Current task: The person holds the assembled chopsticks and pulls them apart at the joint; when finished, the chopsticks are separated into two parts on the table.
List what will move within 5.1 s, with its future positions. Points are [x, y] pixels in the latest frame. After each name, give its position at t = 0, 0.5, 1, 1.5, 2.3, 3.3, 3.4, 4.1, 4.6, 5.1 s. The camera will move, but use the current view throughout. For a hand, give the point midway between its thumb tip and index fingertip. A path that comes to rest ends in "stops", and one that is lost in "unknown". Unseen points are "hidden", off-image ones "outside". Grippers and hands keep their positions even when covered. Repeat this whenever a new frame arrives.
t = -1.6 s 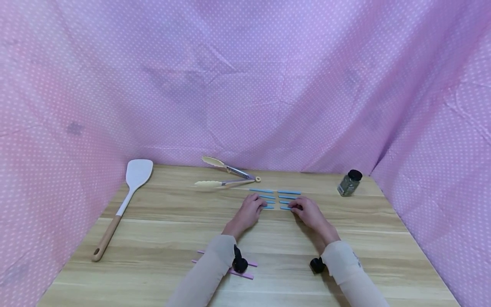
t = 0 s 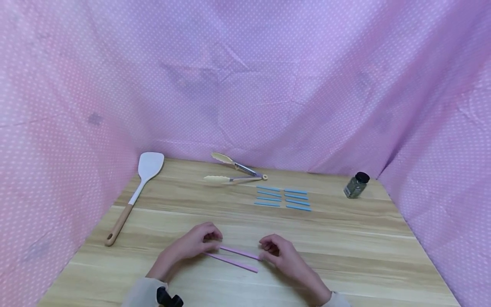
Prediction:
pink chopstick tip half: [222, 247] [220, 246] [221, 244] [233, 225] [243, 220] [206, 198] [210, 199] [251, 211] [264, 213] [266, 210]
pink chopstick handle half: [248, 254] [248, 254] [249, 249] [260, 229] [268, 222] [311, 212] [313, 211] [310, 214] [301, 216] [299, 213]
left hand: [219, 246] [216, 249] [217, 246] [237, 230] [250, 223] [213, 201] [215, 203] [255, 214] [267, 215] [268, 212]
right hand: [257, 253] [253, 259] [256, 255] [262, 233] [261, 225] [306, 215] [310, 213] [309, 216] [299, 218] [297, 215]

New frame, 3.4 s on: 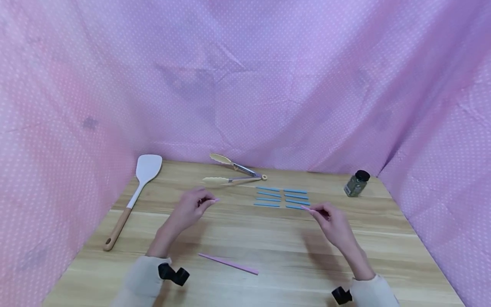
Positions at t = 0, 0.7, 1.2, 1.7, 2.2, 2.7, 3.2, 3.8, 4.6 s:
pink chopstick tip half: [207, 201] [250, 213] [262, 214] stops
pink chopstick handle half: [312, 211] [309, 214] [301, 217] stops
pink chopstick tip half: [213, 258] [213, 258] [213, 258] [213, 258] [213, 258] [213, 258] [213, 258] [213, 261] [221, 250]
pink chopstick handle half: [243, 269] [243, 269] [243, 269] [243, 269] [243, 269] [243, 269] [243, 269] [242, 269] [250, 253]
left hand: [213, 205] [254, 215] [266, 216] [268, 213] [268, 214] [262, 216] [224, 240] [213, 263] [222, 253]
right hand: [310, 214] [309, 217] [299, 218] [296, 216] [297, 215] [294, 218] [273, 239] [248, 271] [255, 257]

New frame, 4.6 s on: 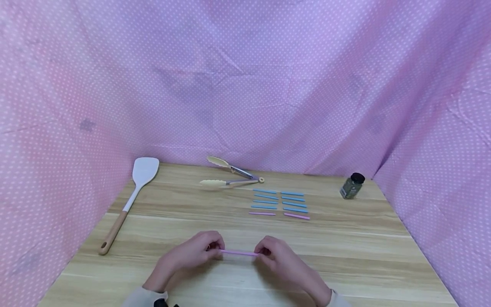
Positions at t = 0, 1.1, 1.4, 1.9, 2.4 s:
pink chopstick tip half: [221, 251] [236, 228] [214, 214] [241, 220] hidden
pink chopstick handle half: [249, 254] [273, 234] [306, 225] [305, 226] hidden
left hand: [220, 255] [233, 230] [215, 218] [241, 223] unknown
right hand: [253, 259] [269, 236] [299, 227] [301, 227] unknown

